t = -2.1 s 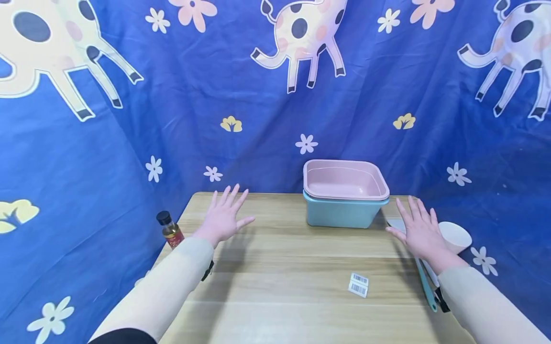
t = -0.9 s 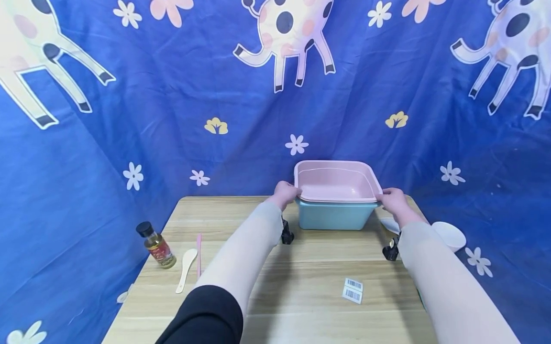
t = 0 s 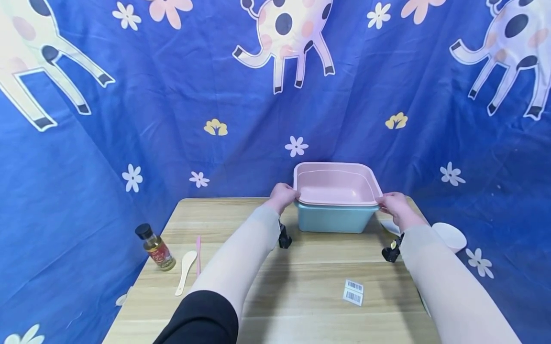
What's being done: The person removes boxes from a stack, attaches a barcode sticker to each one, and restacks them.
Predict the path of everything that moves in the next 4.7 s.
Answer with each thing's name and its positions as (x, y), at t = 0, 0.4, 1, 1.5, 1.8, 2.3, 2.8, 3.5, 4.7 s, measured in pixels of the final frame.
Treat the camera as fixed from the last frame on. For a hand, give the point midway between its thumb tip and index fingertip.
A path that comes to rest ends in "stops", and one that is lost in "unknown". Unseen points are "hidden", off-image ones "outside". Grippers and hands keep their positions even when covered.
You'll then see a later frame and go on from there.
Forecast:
pink plastic basin: (337, 185) (338, 181) (342, 170) (316, 148) (277, 148) (238, 167) (233, 199) (240, 206) (241, 207)
left hand: (284, 196) (283, 190) (284, 170) (254, 150) (213, 149) (173, 171) (171, 203) (181, 212) (323, 276)
right hand: (364, 199) (368, 190) (376, 171) (352, 149) (313, 153) (270, 175) (258, 208) (258, 219) (359, 287)

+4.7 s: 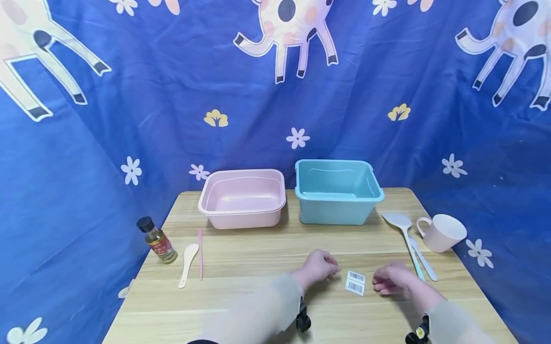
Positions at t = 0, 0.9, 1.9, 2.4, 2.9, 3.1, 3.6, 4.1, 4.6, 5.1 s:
white barcode sticker: (356, 277) (338, 262) (306, 220) (302, 217) (302, 218) (302, 220) (302, 224) (302, 226) (304, 225) (310, 220)
white barcode sticker: (355, 288) (337, 273) (306, 233) (303, 230) hidden hidden hidden hidden (303, 235) (307, 236)
pale blue sticker backing sheet: (356, 283) (338, 268) (306, 227) (302, 224) (301, 225) (301, 227) (302, 230) stops
left hand: (325, 268) (317, 265) (284, 228) (282, 227) (286, 226) (286, 226) (287, 228) stops
right hand: (361, 279) (331, 271) (299, 229) (296, 218) (286, 225) (287, 225) (288, 227) (289, 227) (292, 224) (301, 221)

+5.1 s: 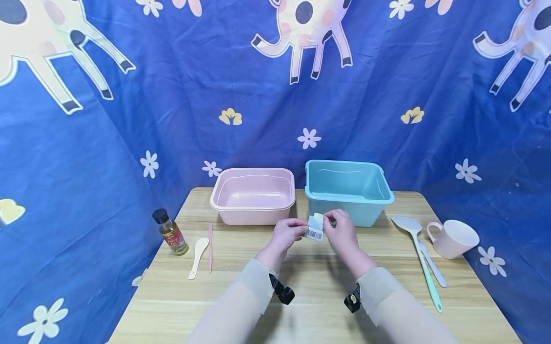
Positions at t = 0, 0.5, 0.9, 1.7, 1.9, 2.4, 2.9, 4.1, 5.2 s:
white barcode sticker: (319, 219) (324, 218) (328, 216) (333, 219) (332, 220) (329, 221) (325, 224) (330, 227) (348, 218)
white barcode sticker: (315, 234) (313, 234) (313, 234) (307, 250) (304, 253) stops
pale blue sticker backing sheet: (314, 228) (313, 228) (313, 228) (306, 247) stops
left hand: (294, 228) (292, 228) (292, 230) (286, 246) (282, 248) (289, 227) (308, 222) (309, 226) (331, 217)
right hand: (310, 219) (317, 216) (321, 214) (328, 216) (327, 217) (322, 219) (313, 224) (323, 227) (339, 218)

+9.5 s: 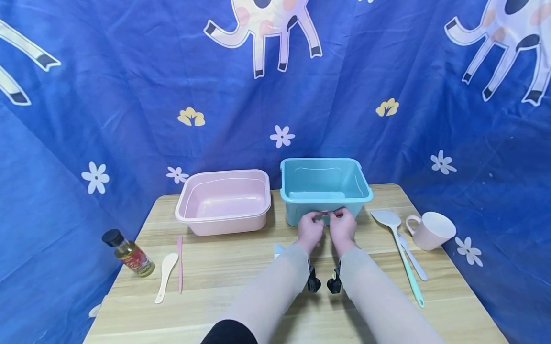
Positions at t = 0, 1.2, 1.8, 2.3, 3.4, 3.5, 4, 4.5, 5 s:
pale blue sticker backing sheet: (279, 250) (279, 250) (279, 250) (279, 250) (279, 250) (279, 250) (276, 259) (279, 245) (277, 239)
left hand: (310, 218) (307, 218) (309, 220) (311, 216) (264, 235) (258, 241) (257, 262) (260, 251) (264, 243)
right hand: (317, 214) (322, 215) (317, 219) (318, 214) (294, 246) (286, 254) (269, 260) (273, 244) (265, 245)

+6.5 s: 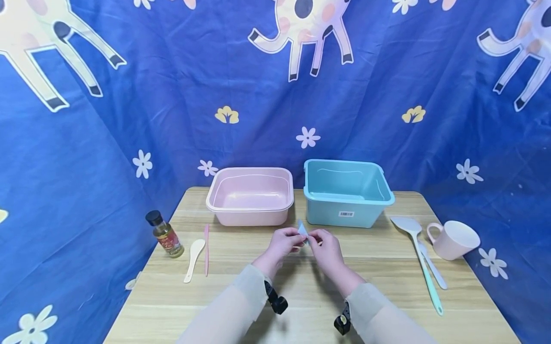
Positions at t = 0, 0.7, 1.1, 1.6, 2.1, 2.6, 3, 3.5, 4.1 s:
white barcode sticker: (308, 237) (311, 235) (313, 235) (316, 231) (314, 233) (312, 233) (312, 234) (310, 235) (295, 230)
pale blue sticker backing sheet: (302, 230) (299, 230) (295, 233) (301, 252) (296, 254) stops
left hand: (290, 238) (282, 235) (276, 236) (281, 251) (275, 252) (289, 231) (300, 238) (296, 237) (273, 230)
right hand: (293, 238) (302, 235) (306, 235) (311, 232) (309, 233) (306, 234) (303, 233) (298, 234) (287, 233)

